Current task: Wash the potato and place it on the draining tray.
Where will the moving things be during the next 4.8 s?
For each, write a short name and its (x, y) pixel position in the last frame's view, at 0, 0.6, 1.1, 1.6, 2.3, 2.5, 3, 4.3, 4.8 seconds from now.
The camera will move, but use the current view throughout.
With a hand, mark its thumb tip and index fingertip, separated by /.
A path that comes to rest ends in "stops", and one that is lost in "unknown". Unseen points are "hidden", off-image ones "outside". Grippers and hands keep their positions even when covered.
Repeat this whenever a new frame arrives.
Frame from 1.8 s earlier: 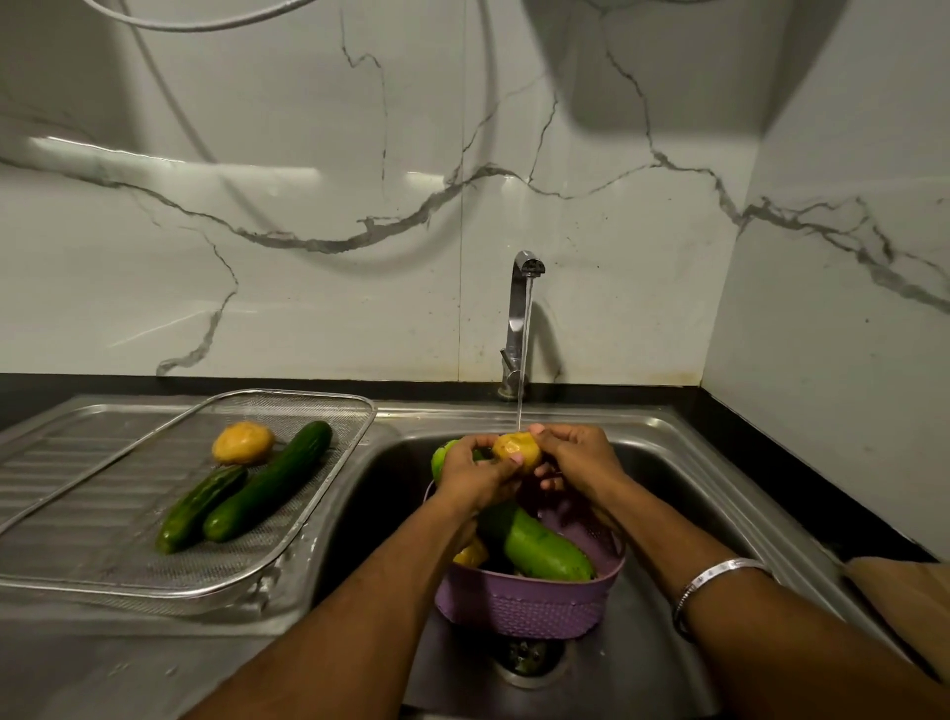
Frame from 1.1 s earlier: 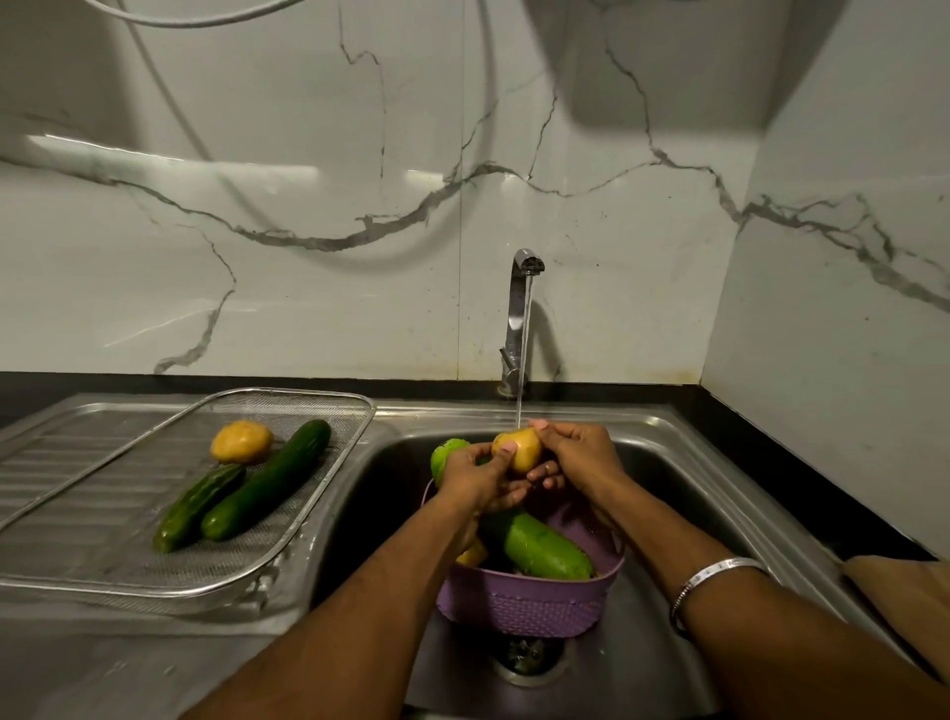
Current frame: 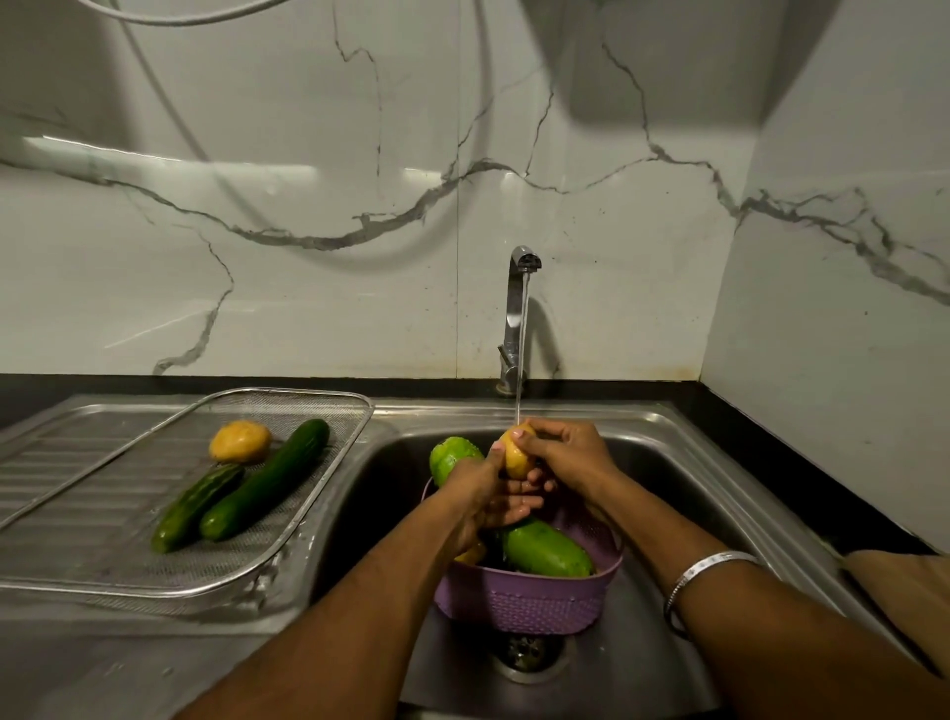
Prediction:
yellow potato: (518, 451) (527, 445) (516, 449) (513, 442) (511, 440) (521, 444) (508, 447) (510, 429) (513, 434)
left hand: (495, 445)/(530, 480) (509, 442)/(513, 430) (526, 463)/(521, 441) (528, 459)/(510, 431) (520, 452)/(518, 439) (525, 452)/(526, 442) (518, 450)/(512, 466) (522, 433)/(522, 440) (528, 431)/(524, 449)
right hand: (515, 431)/(513, 424) (535, 417)/(531, 424) (512, 431)/(520, 421) (526, 430)/(520, 421) (517, 429)/(516, 413) (523, 419)/(522, 416) (518, 441)/(513, 427) (517, 412)/(513, 411) (522, 417)/(516, 421)

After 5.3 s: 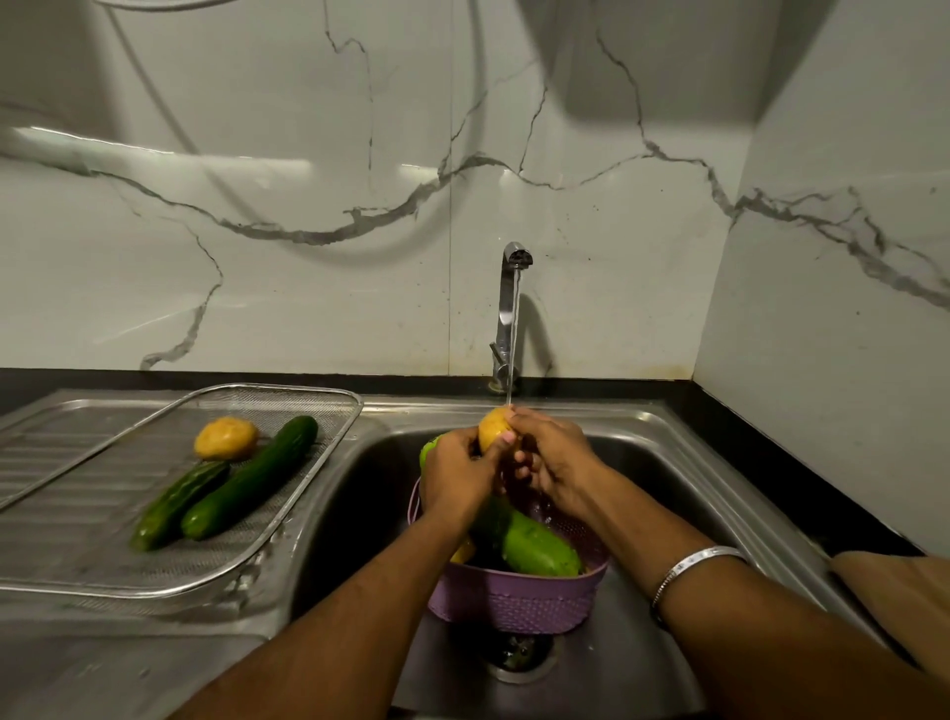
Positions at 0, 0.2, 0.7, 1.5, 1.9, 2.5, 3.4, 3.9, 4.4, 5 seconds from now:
yellow potato: (497, 429) (513, 437) (509, 448) (520, 436) (498, 438) (507, 437) (491, 444) (503, 426) (511, 437) (521, 450)
left hand: (510, 429)/(506, 450) (534, 441)/(518, 449) (519, 444)/(511, 466) (529, 438)/(518, 419) (510, 435)/(516, 458) (514, 432)/(523, 466) (501, 443)/(491, 468) (516, 433)/(508, 418) (519, 413)/(521, 429) (513, 413)/(512, 436)
right hand: (509, 416)/(504, 410) (523, 412)/(520, 426) (510, 423)/(512, 449) (547, 416)/(522, 455) (514, 411)/(504, 420) (525, 411)/(504, 414) (511, 412)/(496, 444) (522, 413)/(506, 446) (531, 411)/(521, 426) (533, 436)/(516, 467)

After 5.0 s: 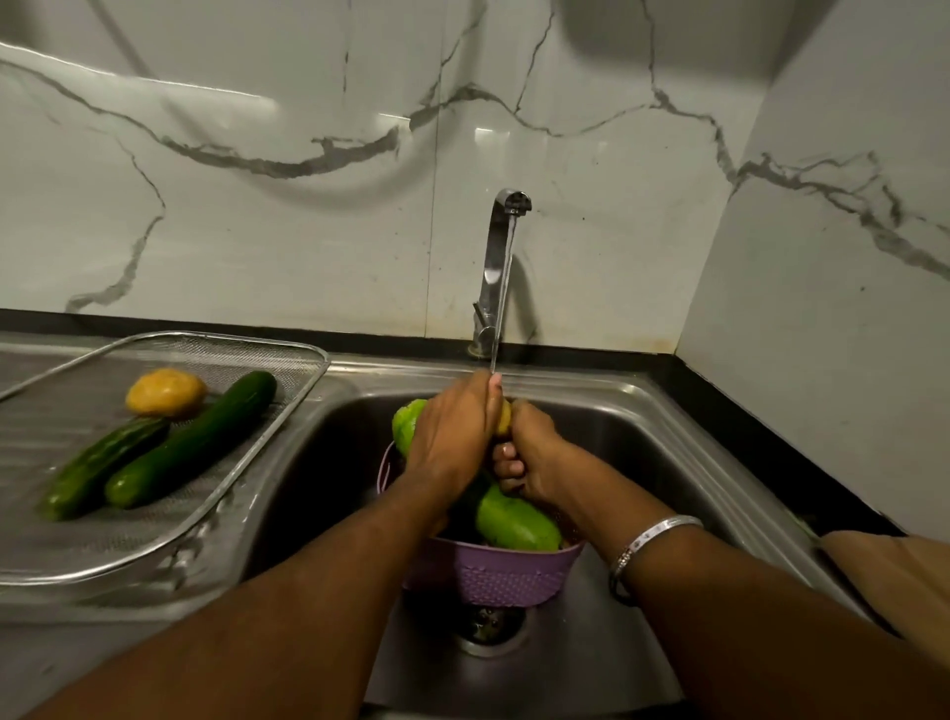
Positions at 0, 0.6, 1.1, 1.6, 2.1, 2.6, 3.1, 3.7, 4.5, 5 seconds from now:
yellow potato: (503, 417) (481, 403) (493, 396) (501, 398) (481, 387) (500, 384) (497, 377) (491, 407) (493, 407) (520, 446)
left hand: (497, 377)/(494, 403) (458, 358)/(476, 414) (475, 367)/(482, 396) (485, 348)/(490, 397) (455, 357)/(489, 385) (485, 351)/(490, 375) (471, 337)/(515, 360) (480, 394)/(478, 381) (467, 380)/(470, 415) (505, 413)/(498, 422)
right hand: (516, 403)/(497, 436) (509, 372)/(496, 406) (526, 370)/(505, 402) (530, 367)/(511, 393) (496, 378)/(498, 381) (507, 366)/(479, 386) (478, 356)/(478, 355) (497, 368)/(481, 408) (511, 383)/(496, 416) (534, 392)/(541, 437)

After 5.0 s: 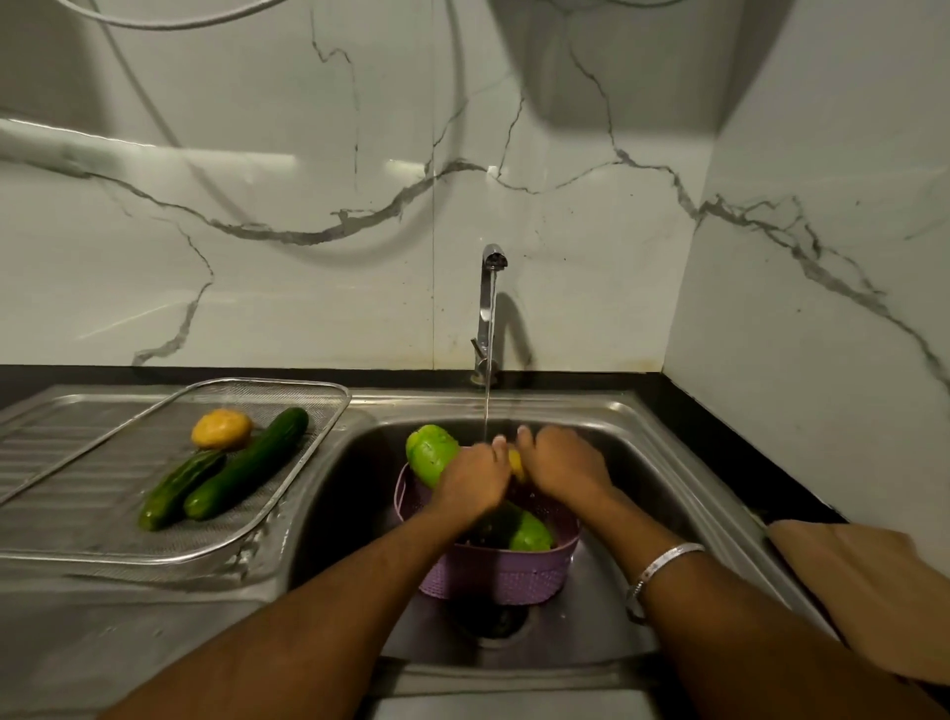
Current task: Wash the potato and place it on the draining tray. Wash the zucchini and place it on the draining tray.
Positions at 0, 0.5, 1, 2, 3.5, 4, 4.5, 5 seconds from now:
yellow potato: (515, 462) (526, 378) (524, 461) (318, 397) (158, 454) stops
long light green zucchini: (488, 514) (488, 514) (488, 514) (488, 514) (488, 514) (486, 459) (516, 419) (506, 423)
left hand: (499, 433)/(495, 442) (511, 373)/(522, 380) (505, 443)/(498, 457) (323, 402)/(315, 366) (459, 523)/(434, 493) (473, 477)/(468, 457) (511, 343)/(508, 352) (489, 360)/(496, 367)
right hand: (523, 414)/(533, 452) (553, 354)/(538, 377) (544, 421)/(552, 447) (492, 409)/(486, 431) (478, 475)/(496, 469) (458, 486)/(483, 473) (486, 475)/(490, 445) (489, 490)/(480, 482)

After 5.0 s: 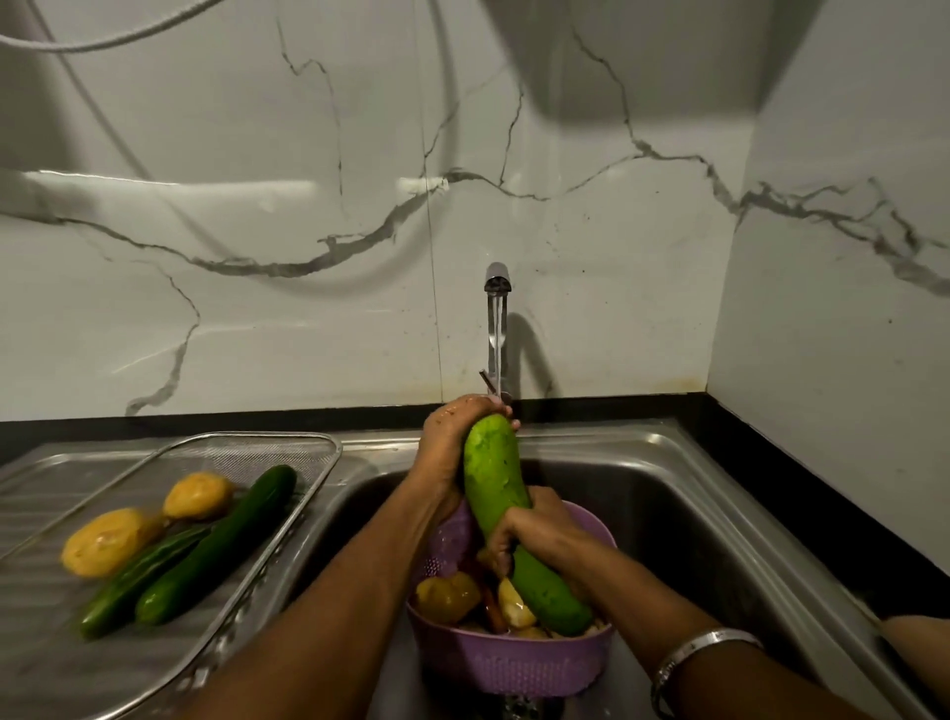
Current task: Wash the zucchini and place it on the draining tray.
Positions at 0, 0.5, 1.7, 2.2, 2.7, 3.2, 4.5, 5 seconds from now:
long light green zucchini: (509, 523) (533, 490) (528, 480) (547, 479) (538, 481) (534, 480) (534, 492) (525, 505)
left hand: (499, 401)/(508, 408) (540, 390)/(534, 404) (528, 371)/(519, 394) (515, 388)/(517, 384) (501, 392)/(517, 394) (495, 390)/(514, 391) (557, 429)/(513, 387) (466, 419)/(505, 439)
right hand: (506, 564)/(495, 552) (513, 515)/(518, 488) (510, 507)/(520, 466) (507, 486)/(532, 470) (505, 487)/(522, 479) (502, 481)/(515, 479) (509, 536)/(504, 518) (505, 530)/(493, 500)

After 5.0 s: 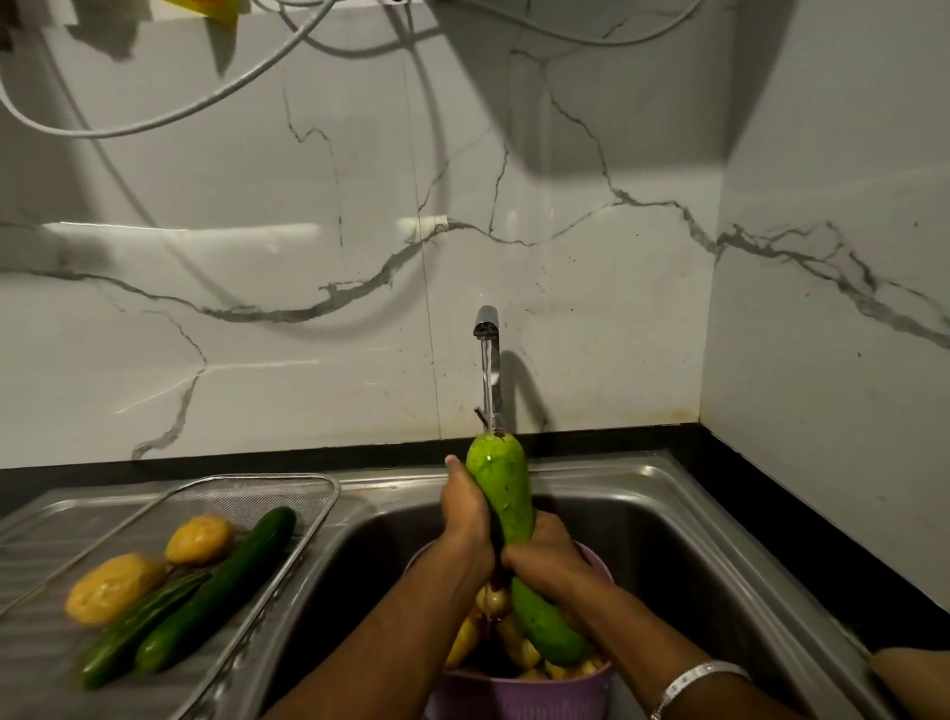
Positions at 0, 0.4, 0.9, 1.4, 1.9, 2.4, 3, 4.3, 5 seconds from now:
long light green zucchini: (517, 542) (511, 533) (507, 555) (514, 556) (521, 540) (505, 533) (498, 530) stops
left hand: (461, 456)/(499, 475) (468, 427)/(500, 447) (499, 430)/(517, 449) (532, 458)/(523, 450) (521, 436)/(518, 438) (503, 451)/(513, 472) (441, 420)/(489, 454) (501, 491)/(463, 447) (506, 492)/(458, 443)
right hand: (501, 567)/(489, 537) (492, 577)/(493, 539) (504, 610)/(496, 587) (522, 606)/(507, 597) (513, 582)/(506, 568) (501, 579)/(498, 531) (484, 490)/(473, 508) (523, 450)/(500, 464) (532, 463)/(504, 478)

